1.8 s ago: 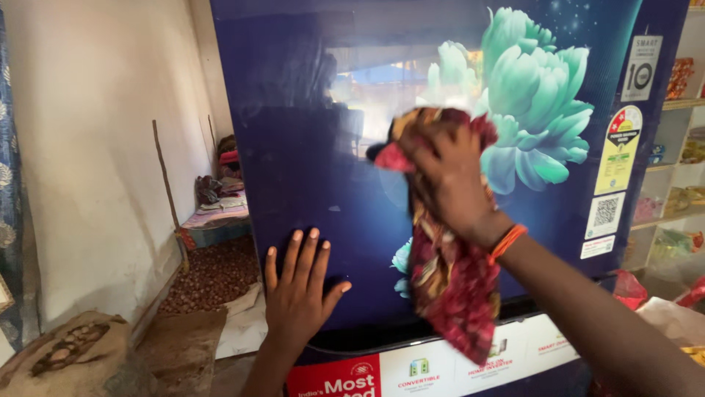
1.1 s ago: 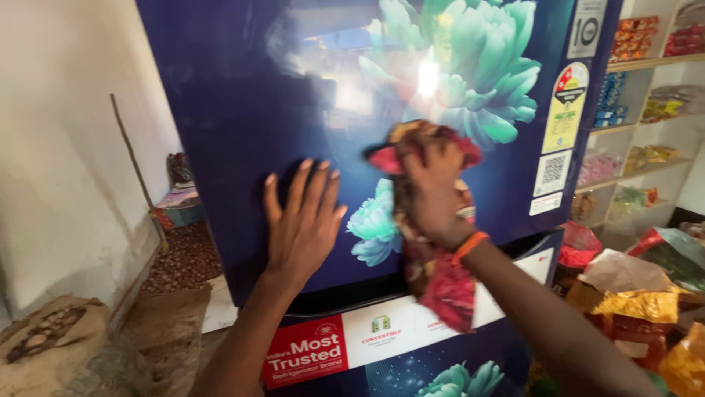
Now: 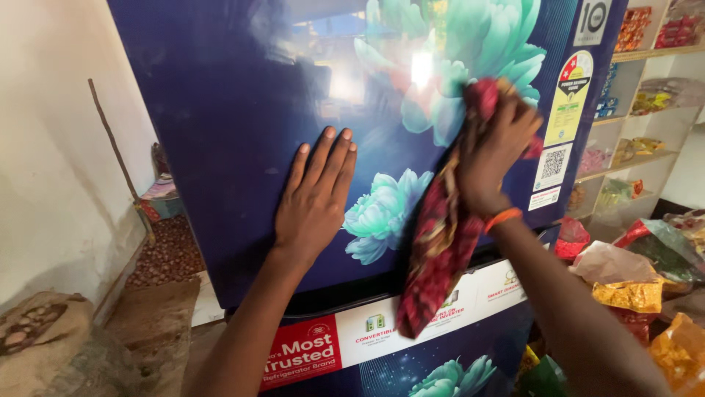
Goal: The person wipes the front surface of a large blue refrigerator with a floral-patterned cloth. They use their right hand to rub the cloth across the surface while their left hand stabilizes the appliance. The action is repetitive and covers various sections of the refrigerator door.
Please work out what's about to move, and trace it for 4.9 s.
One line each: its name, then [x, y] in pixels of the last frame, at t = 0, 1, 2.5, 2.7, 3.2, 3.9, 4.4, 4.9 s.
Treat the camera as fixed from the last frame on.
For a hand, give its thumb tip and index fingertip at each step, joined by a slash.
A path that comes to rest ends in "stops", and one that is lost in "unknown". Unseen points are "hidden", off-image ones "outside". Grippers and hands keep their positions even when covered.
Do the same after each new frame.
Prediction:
red floral-patterned cloth: [449, 221] [415, 199] [391, 118] [362, 149] [354, 131] [297, 125] [281, 97] [258, 57]
left hand: [336, 178]/[350, 146] [305, 145]/[295, 101] [276, 105]/[239, 52] [268, 93]/[233, 39] [264, 98]/[238, 53] [258, 128]/[230, 81] [200, 107]/[171, 57] [154, 7]/outside
right hand: [467, 124]/[492, 99] [361, 89]/[358, 51] outside outside outside outside outside outside

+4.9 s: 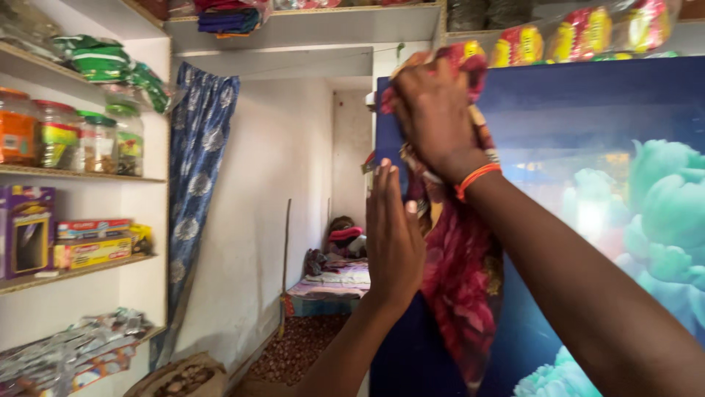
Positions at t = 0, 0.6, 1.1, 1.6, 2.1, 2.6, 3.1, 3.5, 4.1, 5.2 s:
red floral-patterned cloth: [457, 226] [466, 230] [473, 203] [474, 201] [470, 209] [507, 225] [507, 226] [506, 224] [507, 226] [448, 222]
left hand: [409, 198]/[389, 164] [410, 194]/[391, 162] [406, 193]/[387, 162] [405, 194]/[386, 163] [403, 195]/[385, 165] [403, 123]/[383, 85] [415, 124]/[384, 97] [420, 124]/[390, 89] [424, 128]/[387, 87] [390, 158]/[374, 127]
right hand: [393, 101]/[396, 87] [393, 89]/[406, 69] [389, 78]/[405, 62] [388, 88]/[399, 64] [426, 65]/[448, 51] [462, 91]/[475, 77] [463, 91]/[477, 77] [463, 91]/[477, 76] [464, 91]/[477, 77] [377, 101]/[388, 76]

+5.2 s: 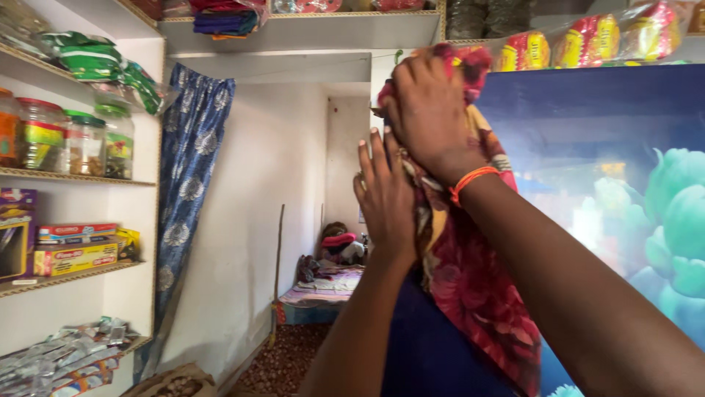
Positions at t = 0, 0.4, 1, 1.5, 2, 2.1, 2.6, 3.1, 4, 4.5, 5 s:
red floral-patterned cloth: [465, 232] [582, 248] [629, 274] [656, 292] outside outside outside outside outside outside outside
left hand: [403, 162]/[387, 129] [429, 174]/[416, 135] [535, 206]/[519, 159] [533, 203]/[518, 161] [560, 197]/[530, 162] [559, 197]/[530, 162] [558, 199]/[532, 164] [557, 215]/[562, 171] [559, 220]/[577, 178] [557, 223]/[581, 184] outside
right hand: [391, 101]/[404, 75] [533, 90]/[552, 62] [582, 127]/[595, 95] [595, 151]/[604, 119] outside outside outside [651, 274]/[649, 241] [659, 210]/[666, 180] outside outside

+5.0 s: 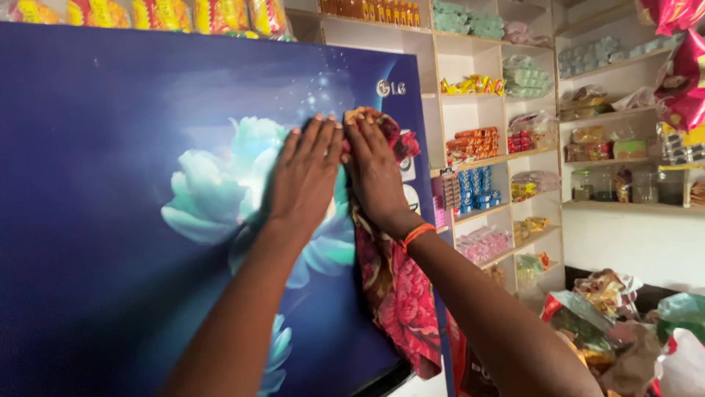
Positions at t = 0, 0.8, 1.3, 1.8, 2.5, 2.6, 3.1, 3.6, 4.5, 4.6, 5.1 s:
red floral-patterned cloth: [394, 254] [420, 211] [437, 188] [436, 182] [441, 245] [440, 235] [437, 248] [449, 323] [443, 308] [438, 315] [445, 305]
left hand: [330, 162]/[334, 125] [359, 154]/[356, 118] [360, 154]/[357, 118] [361, 155]/[359, 121] [380, 182]/[379, 150] [382, 183]/[381, 151] [382, 182]/[379, 153] [398, 260]/[390, 226] [391, 260]/[387, 229] stops
right hand: [347, 153]/[353, 120] [379, 114]/[380, 94] [399, 84]/[403, 68] [407, 58]/[413, 44] [404, 177]/[404, 154] [407, 153]/[409, 134] [402, 174]/[403, 155] [409, 266]/[407, 243] [402, 228]/[401, 208] [401, 244]/[400, 223] [400, 237]/[402, 219]

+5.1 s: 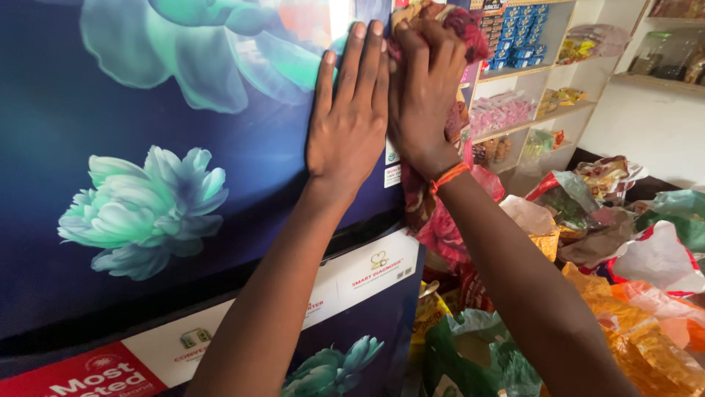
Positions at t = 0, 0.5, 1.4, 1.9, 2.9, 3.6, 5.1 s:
red floral-patterned cloth: [435, 165] [432, 165] [425, 204] [422, 203] [421, 216] [419, 227] [414, 228]
right hand: [393, 58]/[402, 23] [398, 84]/[395, 57] [395, 141]/[393, 121] [402, 138]/[401, 116] [398, 170]/[395, 148] [401, 177]/[403, 162] [395, 172]/[401, 157]

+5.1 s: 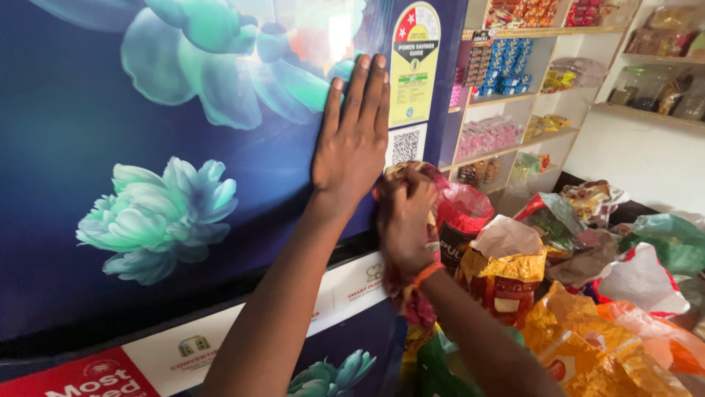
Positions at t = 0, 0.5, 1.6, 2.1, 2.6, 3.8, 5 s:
red floral-patterned cloth: [410, 243] [399, 257] [158, 235] [136, 278] [72, 323] [56, 315] [51, 369]
left hand: [376, 120]/[379, 75] [383, 195]/[367, 144] [198, 135]/[189, 95] [158, 197]/[168, 174] [78, 219]/[99, 206] [30, 204]/[28, 194] [31, 254]/[34, 245]
right hand: [393, 189]/[399, 176] [379, 126]/[359, 125] outside outside outside [173, 10]/outside [97, 76]/[53, 2]

